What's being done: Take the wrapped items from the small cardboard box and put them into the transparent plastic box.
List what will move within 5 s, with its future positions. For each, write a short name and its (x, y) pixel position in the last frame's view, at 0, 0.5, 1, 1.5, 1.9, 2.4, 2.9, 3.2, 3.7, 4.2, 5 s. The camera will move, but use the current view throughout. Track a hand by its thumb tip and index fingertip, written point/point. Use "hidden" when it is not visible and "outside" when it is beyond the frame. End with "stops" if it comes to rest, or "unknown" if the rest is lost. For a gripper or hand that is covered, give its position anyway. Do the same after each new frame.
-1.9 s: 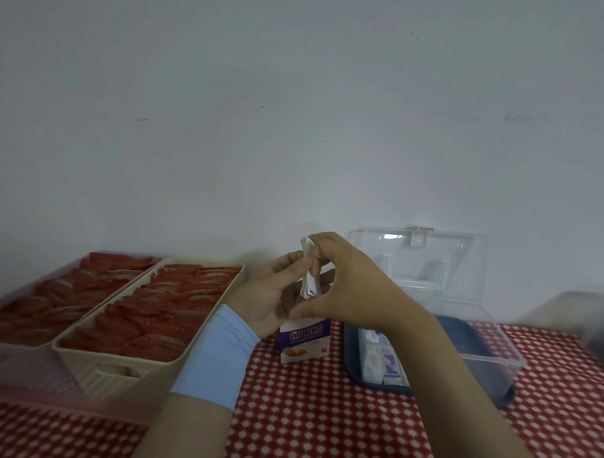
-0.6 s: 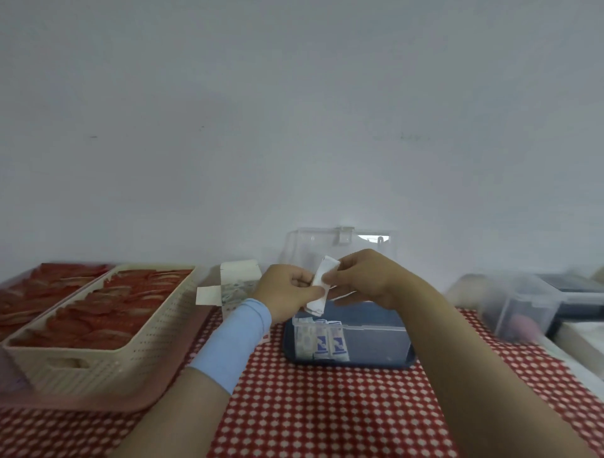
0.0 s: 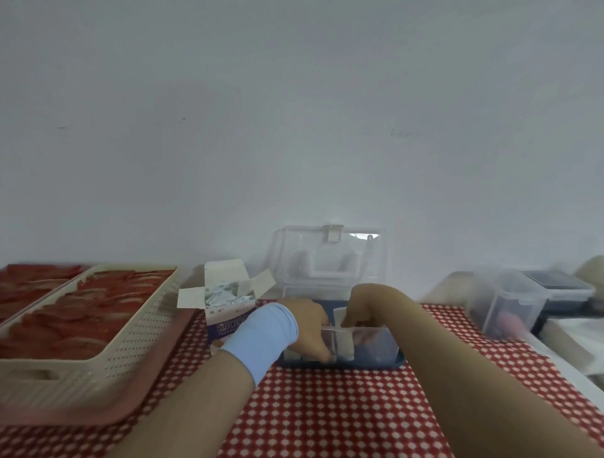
bunch of white wrapped bandages: hidden hidden hidden hidden (234, 274) (237, 262) (222, 267) (217, 273) (210, 267) (192, 256) (230, 267)
left hand: (333, 359)/(316, 349) (323, 353)/(309, 346) (288, 271)/(298, 274) (216, 278)/(226, 277) (222, 273)/(227, 263) (198, 254)/(198, 249) (214, 252)/(231, 261) (218, 264)/(232, 268) (212, 255)/(228, 262) (202, 252)/(195, 255) (219, 267)/(223, 268)
right hand: (345, 327)/(353, 324) (349, 331)/(356, 320) (325, 265)/(325, 274) (238, 285)/(240, 285) (242, 259)/(240, 265) (247, 253)/(237, 245) (228, 257)/(226, 244) (219, 260)/(234, 236) (198, 298)/(216, 276) (217, 293)/(212, 290) (239, 249)/(235, 245)

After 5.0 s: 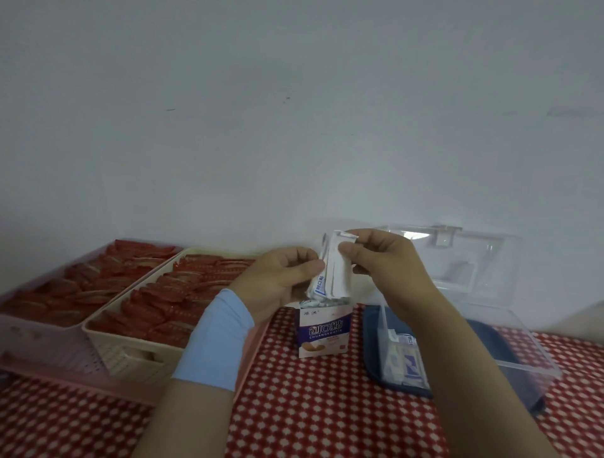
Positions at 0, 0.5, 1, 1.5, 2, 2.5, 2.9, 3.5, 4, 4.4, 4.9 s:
bunch of white wrapped bandages: (333, 265) (331, 265) (320, 261) (317, 271) (356, 287) (417, 277) (464, 316) (471, 372) (475, 374) (469, 365) (469, 365)
left hand: (324, 265)/(325, 266) (330, 258)/(343, 256) (320, 255)/(332, 256) (320, 251)/(340, 254) (356, 281)/(358, 281) (417, 286)/(416, 276) (457, 320)/(448, 317) (456, 345)/(432, 353) (481, 380)/(446, 371) (464, 329)/(458, 330) (311, 280)/(321, 274)
right hand: (343, 246)/(338, 241) (331, 243)/(337, 230) (307, 299)/(328, 276) (318, 259)/(321, 244) (369, 269)/(366, 270) (427, 275)/(427, 279) (476, 313)/(480, 317) (479, 346)/(478, 338) (475, 344)/(474, 336) (483, 332)/(481, 333) (365, 271)/(352, 273)

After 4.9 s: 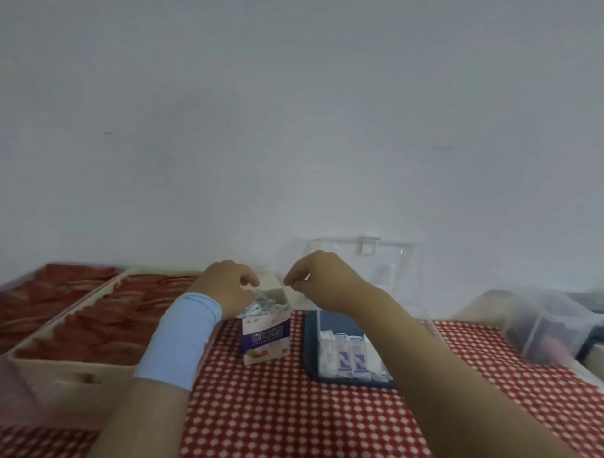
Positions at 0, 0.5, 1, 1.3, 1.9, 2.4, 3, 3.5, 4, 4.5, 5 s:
bunch of blue-and-white wrapped bandages: hidden hidden (256, 296) (259, 295) (245, 279) (257, 260) (242, 259) (256, 272) (258, 283) (306, 294) (378, 290)
left hand: (250, 291)/(259, 285) (233, 290)/(248, 280) (250, 296)/(252, 296) (251, 292)/(254, 293) (234, 267)/(235, 264) (241, 251)/(244, 251) (236, 249)/(248, 253) (252, 258)/(265, 260) (259, 271)/(272, 271) (305, 293)/(304, 289) (382, 298)/(377, 297)
right hand: (296, 280)/(286, 282) (253, 294)/(246, 298) (260, 286)/(257, 284) (265, 296)/(262, 281) (264, 294)/(259, 284) (259, 264)/(249, 264) (237, 279)/(257, 272) (240, 305)/(258, 289) (255, 270)/(261, 264) (315, 274)/(313, 279) (395, 278)/(393, 281)

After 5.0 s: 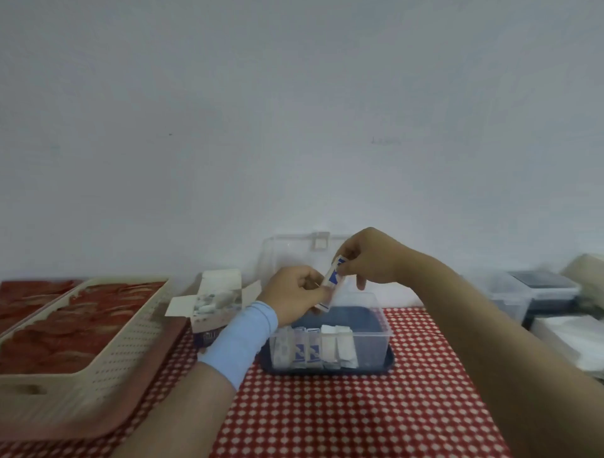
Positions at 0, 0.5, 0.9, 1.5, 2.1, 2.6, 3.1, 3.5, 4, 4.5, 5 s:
bunch of blue-and-white wrapped bandages: (331, 282) (364, 338) (369, 352) (368, 347) stops
bunch of white wrapped bandages: hidden hidden hidden hidden hidden hidden (218, 288) (201, 271) (196, 274) (178, 271) (182, 273)
left hand: (330, 290)/(327, 288) (357, 358)/(343, 357) (349, 357)/(332, 353) (377, 367)/(365, 353) (308, 289)/(319, 290) (203, 291)/(215, 288) (206, 294)/(213, 291) (202, 276)/(203, 277) (191, 272)/(207, 274) (187, 269)/(181, 272) (188, 270)/(185, 273)
right hand: (342, 269)/(340, 273) (360, 316)/(360, 305) (361, 318)/(365, 316) (367, 313)/(360, 303) (350, 268)/(339, 275) (240, 286)/(233, 275) (222, 279)/(226, 286) (209, 261)/(203, 251) (204, 260)/(198, 250) (205, 303)/(203, 304) (218, 269)/(206, 270)

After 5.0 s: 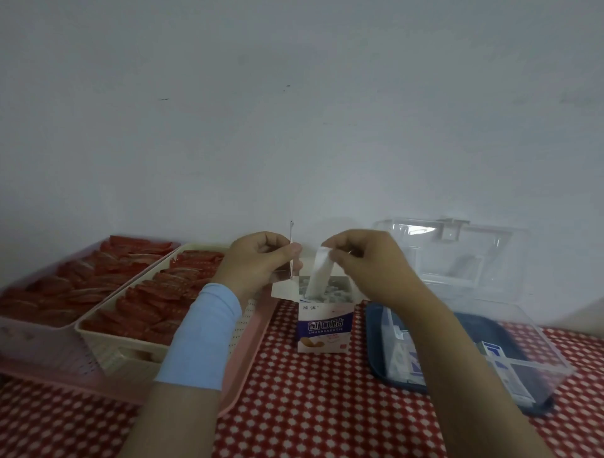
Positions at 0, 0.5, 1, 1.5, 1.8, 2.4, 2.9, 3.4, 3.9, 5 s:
bunch of white wrapped bandages: (291, 250) (324, 263) (295, 249) (292, 250) (290, 252) (305, 251) (314, 254) (341, 272) (324, 259) (335, 270)
left hand: (299, 249)/(294, 251) (320, 252)/(336, 254) (300, 242)/(297, 249) (300, 249)/(291, 256) (300, 251)/(291, 255) (315, 251)/(306, 254) (318, 247)/(319, 256) (336, 259)/(337, 265) (321, 243)/(336, 249) (333, 268)/(349, 262)
right hand: (333, 251)/(321, 251) (332, 243)/(329, 243) (327, 285)/(322, 285) (321, 287)/(322, 291) (331, 261)/(329, 264) (335, 278)/(342, 276) (343, 253)/(347, 252) (336, 246)/(336, 246) (323, 246)/(333, 241) (344, 250)/(334, 236)

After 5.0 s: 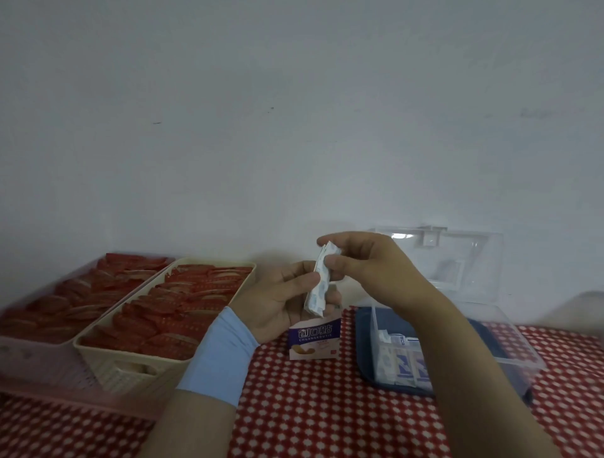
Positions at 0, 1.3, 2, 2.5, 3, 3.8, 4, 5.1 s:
bunch of white wrapped bandages: (321, 279) (396, 297) (408, 314) (434, 309) (412, 360) (416, 366) (416, 363) hidden
left hand: (318, 277)/(334, 271) (377, 275)/(404, 278) (404, 305)/(411, 303) (419, 307)/(414, 302) (391, 365)/(371, 357) (417, 370)/(392, 369) (414, 349)/(411, 336) (304, 293)/(307, 293)
right hand: (329, 260)/(319, 247) (376, 353)/(402, 312) (410, 284)/(402, 287) (434, 281)/(431, 287) (405, 333)/(406, 333) (417, 331)/(411, 329) (416, 311)/(406, 316) (318, 267)/(318, 272)

